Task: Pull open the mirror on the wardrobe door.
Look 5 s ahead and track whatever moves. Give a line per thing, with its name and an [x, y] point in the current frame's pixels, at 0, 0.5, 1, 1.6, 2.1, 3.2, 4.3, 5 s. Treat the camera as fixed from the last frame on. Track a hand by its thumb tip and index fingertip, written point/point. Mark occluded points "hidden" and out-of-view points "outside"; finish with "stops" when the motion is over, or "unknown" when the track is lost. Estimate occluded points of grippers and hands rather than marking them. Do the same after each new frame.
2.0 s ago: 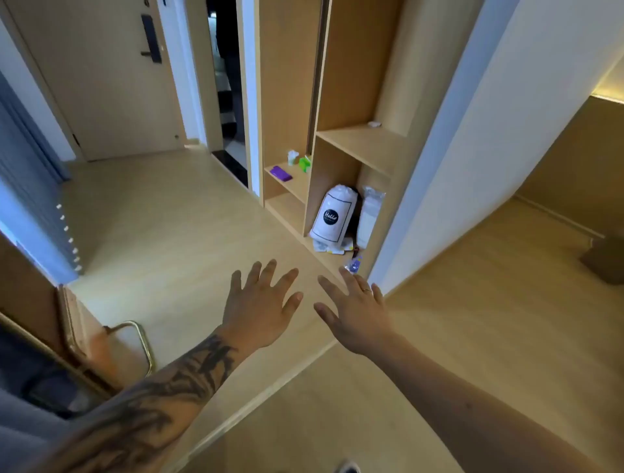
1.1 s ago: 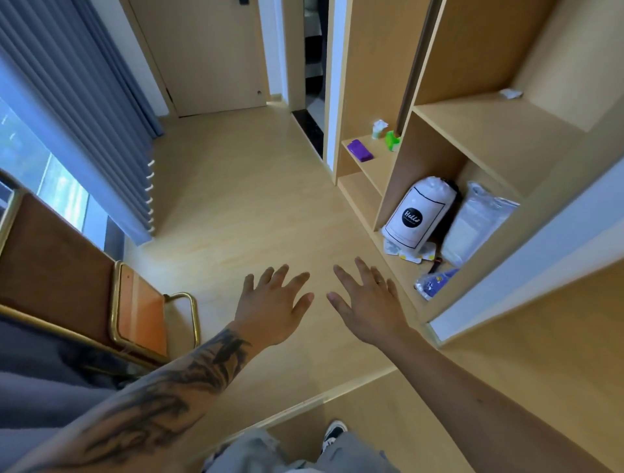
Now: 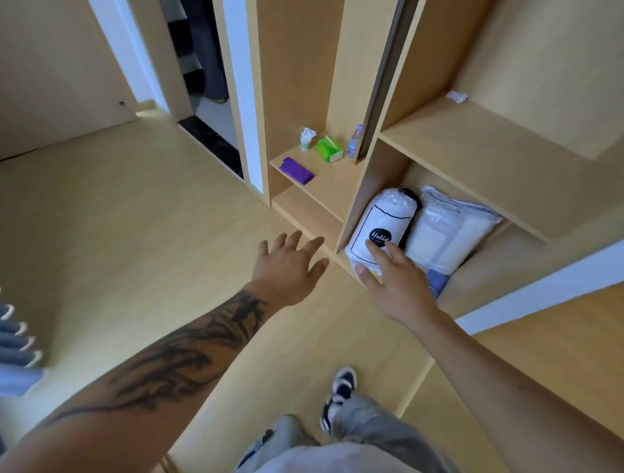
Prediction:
full-length framed mirror: [384, 73] [384, 73] [384, 73] [384, 73] [384, 73] outside outside outside
left hand: [326, 258]/[319, 235] [300, 164]/[295, 151] [314, 128]/[313, 122] [341, 96]/[350, 90] [382, 51]/[393, 40] [365, 20]/outside [373, 23]/outside [359, 6]/outside
right hand: [360, 267]/[368, 244] [322, 179]/[330, 161] [325, 140]/[335, 131] [352, 89]/[373, 90] outside outside [435, 21]/[455, 14] [476, 13]/outside

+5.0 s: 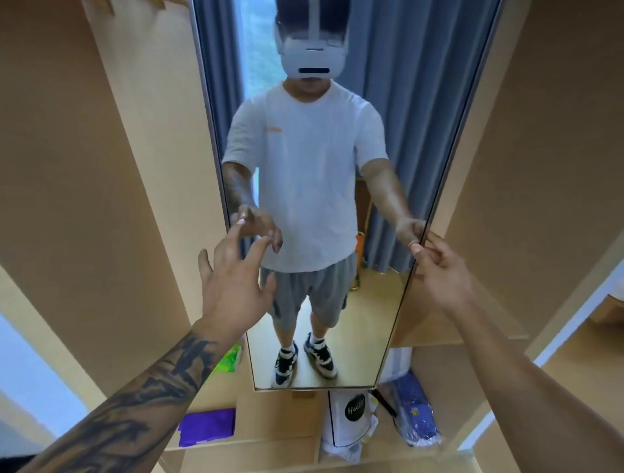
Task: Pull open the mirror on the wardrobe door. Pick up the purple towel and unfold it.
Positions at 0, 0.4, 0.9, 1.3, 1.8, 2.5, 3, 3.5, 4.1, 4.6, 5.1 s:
full-length framed mirror: [330, 166] [326, 171] [326, 173] [337, 207] stops
purple towel: [207, 427] [207, 427] [207, 427] [207, 427] [207, 427] [207, 427] [207, 427] [204, 422] [182, 434] [156, 406] [155, 383]
left hand: [271, 277]/[266, 244] [276, 269]/[246, 211] [279, 274]/[247, 217] [280, 346]/[261, 292] [253, 441]/[236, 390] [163, 457]/[161, 436] [175, 429]/[178, 432] [186, 434]/[188, 427] [171, 421]/[175, 416] [144, 402]/[143, 398] [161, 357]/[169, 359]
right hand: [416, 242]/[418, 220] [413, 238]/[417, 225] [404, 252]/[406, 259] [373, 328]/[392, 329] [292, 411]/[305, 395] [197, 432]/[206, 416] [198, 442]/[204, 436] [206, 436]/[208, 428] [200, 418]/[199, 420] [167, 380]/[162, 381] [173, 367]/[161, 335]

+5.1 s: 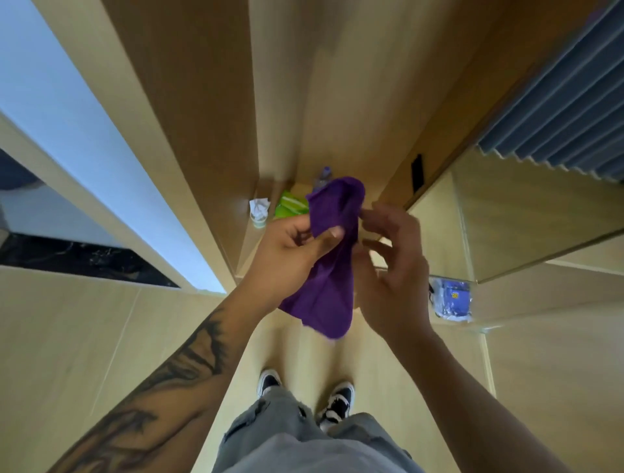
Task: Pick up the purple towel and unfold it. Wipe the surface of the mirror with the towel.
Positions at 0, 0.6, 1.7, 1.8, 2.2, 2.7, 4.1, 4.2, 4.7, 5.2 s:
purple towel: [329, 258] [487, 245] hidden hidden hidden hidden hidden hidden hidden hidden
left hand: [338, 229]/[341, 232] [470, 179]/[491, 146] unknown
right hand: [359, 246]/[367, 206] [512, 238]/[590, 191] unknown

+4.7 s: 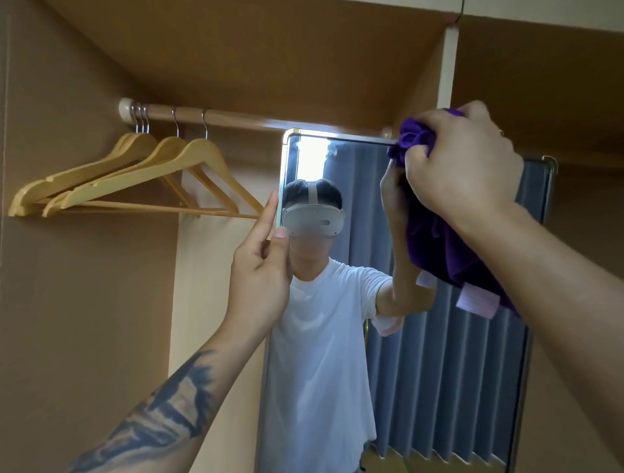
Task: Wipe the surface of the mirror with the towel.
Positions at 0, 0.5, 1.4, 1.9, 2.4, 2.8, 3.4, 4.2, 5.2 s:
purple towel: [441, 224] [360, 205] [313, 161] [298, 233] [270, 270] [265, 267] [260, 206] [262, 189] [264, 230]
left hand: [281, 229]/[281, 190] [282, 230]/[277, 193] [280, 236]/[275, 202] [242, 180]/[227, 142] [239, 199]/[236, 195] [239, 157]/[252, 151] [267, 110]/[278, 108] [314, 98]/[311, 93] [283, 130]/[288, 127]
right hand: [423, 140]/[418, 114] [308, 134]/[285, 99] [297, 139]/[271, 132] [283, 191]/[302, 148] [252, 263]/[258, 204] [253, 241]/[247, 175] [323, 155]/[324, 134] [323, 155]/[327, 121] [321, 158]/[327, 121]

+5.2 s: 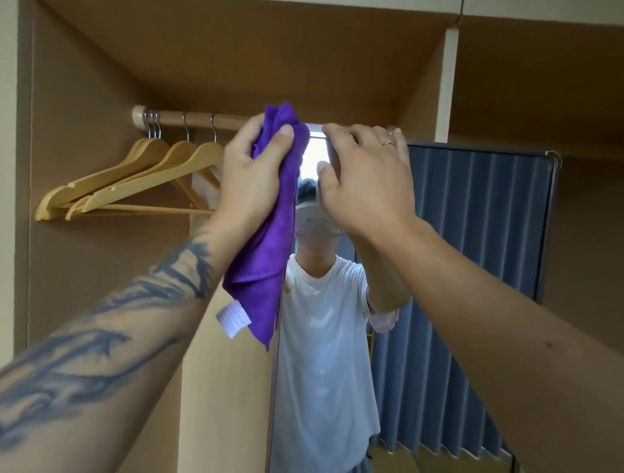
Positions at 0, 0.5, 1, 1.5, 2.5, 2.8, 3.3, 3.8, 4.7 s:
purple towel: [271, 229] [271, 264] [270, 326] [272, 286] [281, 352] [267, 333] [271, 392] [275, 380] [274, 370]
left hand: [287, 134]/[292, 130] [282, 173]/[289, 169] [276, 241]/[286, 243] [270, 194]/[285, 191] [279, 262]/[274, 236] [279, 235]/[279, 211] [278, 299]/[279, 275] [277, 293]/[276, 270] [277, 271]/[276, 250]
right hand: [324, 159]/[330, 123] [319, 167]/[331, 127] [317, 167]/[330, 127] [320, 167]/[332, 127] [318, 170]/[330, 126] [316, 170]/[331, 126] [320, 172]/[333, 126] [323, 171]/[335, 123] [320, 176]/[335, 125]

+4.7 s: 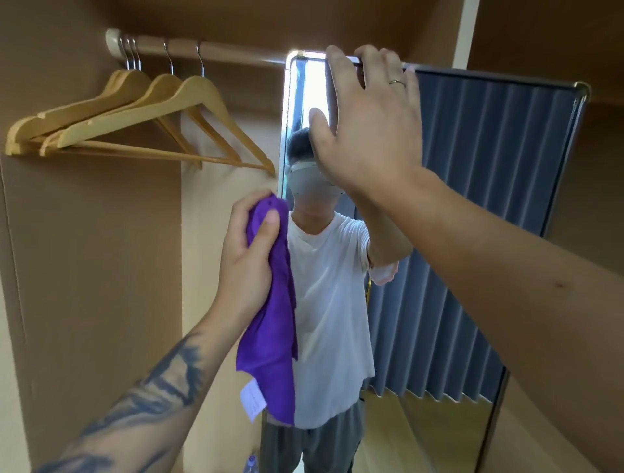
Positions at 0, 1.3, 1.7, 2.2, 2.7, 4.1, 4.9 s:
purple towel: [271, 312] [266, 393] [278, 371] [267, 370] [263, 455] [262, 420] [269, 472]
left hand: [274, 213]/[273, 192] [258, 313]/[273, 297] [277, 286]/[270, 268] [271, 294]/[271, 273] [261, 379]/[271, 359] [263, 350]/[265, 329] [262, 395]/[265, 376]
right hand: [322, 106]/[340, 43] [305, 295]/[324, 252] [305, 295]/[326, 253] [302, 302]/[325, 262] [298, 330]/[325, 291] [295, 372]/[322, 333] [291, 419]/[315, 379]

